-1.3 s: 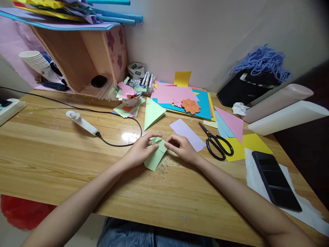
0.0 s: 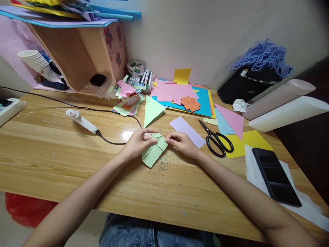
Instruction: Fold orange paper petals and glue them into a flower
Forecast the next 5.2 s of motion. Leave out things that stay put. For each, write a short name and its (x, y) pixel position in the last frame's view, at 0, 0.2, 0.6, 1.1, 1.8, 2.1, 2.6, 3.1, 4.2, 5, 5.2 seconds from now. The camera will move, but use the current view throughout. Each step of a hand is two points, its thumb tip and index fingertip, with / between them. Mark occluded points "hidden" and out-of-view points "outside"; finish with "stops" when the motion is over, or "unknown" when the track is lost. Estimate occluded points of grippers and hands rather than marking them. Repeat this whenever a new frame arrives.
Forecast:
small light green origami piece: (154, 152) (154, 152) (156, 157) (157, 158) (156, 157) (157, 157) (156, 155) (155, 153) (155, 153) (159, 158) (158, 159)
left hand: (159, 140)/(159, 133) (159, 142)/(159, 134) (162, 147)/(163, 140) (162, 146)/(164, 141) (161, 146)/(162, 139) (161, 147)/(162, 139) (161, 143)/(162, 137) (162, 144)/(162, 135) (163, 147)/(162, 136) (164, 153)/(166, 142) (164, 154)/(166, 142)
right hand: (166, 140)/(167, 145) (166, 141)/(163, 137) (165, 145)/(165, 144) (165, 144)/(165, 144) (165, 143)/(166, 146) (164, 144)/(165, 147) (164, 143)/(166, 147) (163, 145)/(170, 150) (163, 146)/(167, 150) (166, 147)/(171, 153) (165, 149)/(170, 154)

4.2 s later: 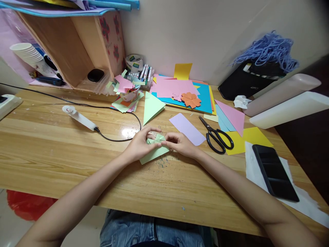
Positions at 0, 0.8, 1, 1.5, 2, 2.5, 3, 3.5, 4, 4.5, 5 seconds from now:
small light green origami piece: (155, 150) (158, 155) (158, 156) (158, 155) (155, 143) (155, 144) (159, 131) (160, 132) (158, 137) stops
left hand: (162, 144)/(162, 133) (163, 150)/(165, 139) (163, 151)/(165, 139) (163, 152)/(165, 140) (158, 138)/(158, 128) (157, 136)/(156, 134) (154, 128)/(151, 126) (160, 135)/(158, 136) (160, 137)/(161, 134) (161, 138)/(161, 135) (162, 137)/(162, 137)
right hand: (163, 143)/(167, 147) (165, 144)/(171, 150) (165, 146)/(170, 151) (164, 146)/(172, 152) (163, 142)/(165, 148) (168, 133)/(166, 136) (165, 136)/(164, 141) (169, 134)/(163, 127) (169, 139)/(160, 128) stops

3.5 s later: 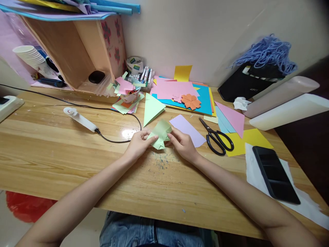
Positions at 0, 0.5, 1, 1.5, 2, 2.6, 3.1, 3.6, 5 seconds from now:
small light green origami piece: (160, 134) (159, 138) (159, 140) (159, 141) (159, 138) (158, 140) (162, 147) (162, 150) (159, 146)
left hand: (161, 137)/(158, 138) (160, 139)/(161, 136) (162, 140)/(162, 136) (162, 139)/(162, 138) (162, 137)/(160, 138) (161, 138)/(159, 141) (162, 143)/(158, 150) (163, 146)/(157, 152) (161, 144)/(156, 149)
right hand: (169, 136)/(163, 128) (169, 140)/(160, 130) (169, 140)/(159, 130) (169, 140)/(159, 131) (167, 139)/(161, 130) (166, 138)/(167, 143) (166, 140)/(167, 143) (165, 140)/(168, 144) (162, 148)/(167, 151)

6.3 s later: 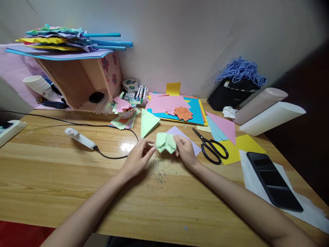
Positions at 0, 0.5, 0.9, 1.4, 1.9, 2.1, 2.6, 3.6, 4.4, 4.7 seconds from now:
small light green origami piece: (166, 143) (168, 127) stops
light green creased paper sheet: hidden hidden hidden (161, 137) (161, 136) (161, 136) (162, 137) (167, 135) (164, 148) (157, 145)
light green paper folded into a triangle: (148, 123) (148, 122) (135, 121) hidden hidden hidden hidden (138, 127) (143, 125) (143, 125)
left hand: (154, 149)/(155, 146) (144, 141)/(144, 134) (136, 138)/(133, 137) (146, 145)/(138, 146) (148, 144)/(147, 140) (147, 143)/(148, 142) (147, 144)/(145, 149) (134, 136)/(133, 135) (168, 170)/(165, 143) (151, 145)/(155, 144)
right hand: (175, 137)/(176, 147) (182, 133)/(184, 129) (171, 140)/(169, 137) (176, 133)/(169, 134) (173, 136)/(168, 135) (173, 137)/(169, 135) (175, 137)/(169, 133) (175, 136)/(171, 132) (168, 144)/(168, 134) (169, 146)/(162, 139)

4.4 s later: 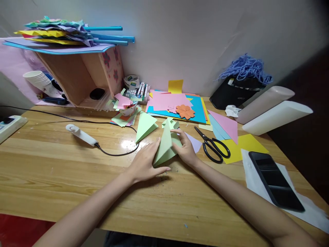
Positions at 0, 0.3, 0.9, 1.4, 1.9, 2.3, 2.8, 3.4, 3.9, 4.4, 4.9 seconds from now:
light green creased paper sheet: (166, 145) (158, 142) (155, 145) (157, 138) (158, 138) (159, 140) (159, 144) (159, 144) (158, 146) (157, 148) (157, 149)
left hand: (169, 168)/(166, 141) (153, 142)/(157, 141) (152, 146)/(151, 140) (152, 142)/(156, 141) (152, 144)/(156, 139) (148, 138)/(153, 136) (153, 143)/(152, 145) (151, 141)/(146, 150) (150, 141)/(149, 143) (150, 144)/(150, 143) (150, 145)/(149, 143)
right hand: (170, 142)/(169, 132) (170, 144)/(163, 137) (165, 154)/(161, 144) (168, 146)/(165, 144) (168, 143)/(169, 148) (168, 140)/(170, 149) (171, 138)/(168, 139) (172, 138)/(170, 132) (171, 139)/(171, 139) (169, 140)/(171, 142) (170, 140)/(171, 142)

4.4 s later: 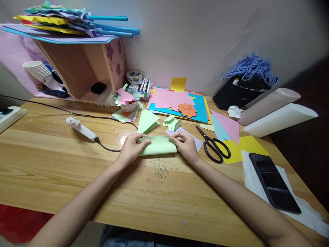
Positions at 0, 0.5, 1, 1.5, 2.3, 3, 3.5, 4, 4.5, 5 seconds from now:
light green creased paper sheet: (158, 145) (157, 146) (158, 147) (159, 158) (160, 147) stops
left hand: (151, 140)/(151, 140) (151, 142)/(150, 140) (151, 142)/(151, 142) (154, 153)/(149, 159) (154, 142)/(150, 151) (155, 142)/(150, 151) (154, 142)/(149, 151) (154, 142)/(150, 151) (154, 142)/(151, 150) (155, 143)/(153, 151)
right hand: (171, 138)/(172, 140) (171, 137)/(172, 140) (171, 137)/(172, 141) (168, 142)/(168, 144) (160, 148)/(160, 148) (164, 143)/(163, 150) (172, 135)/(169, 136) (172, 135)/(174, 133) (167, 141)/(167, 146) (175, 133)/(171, 148)

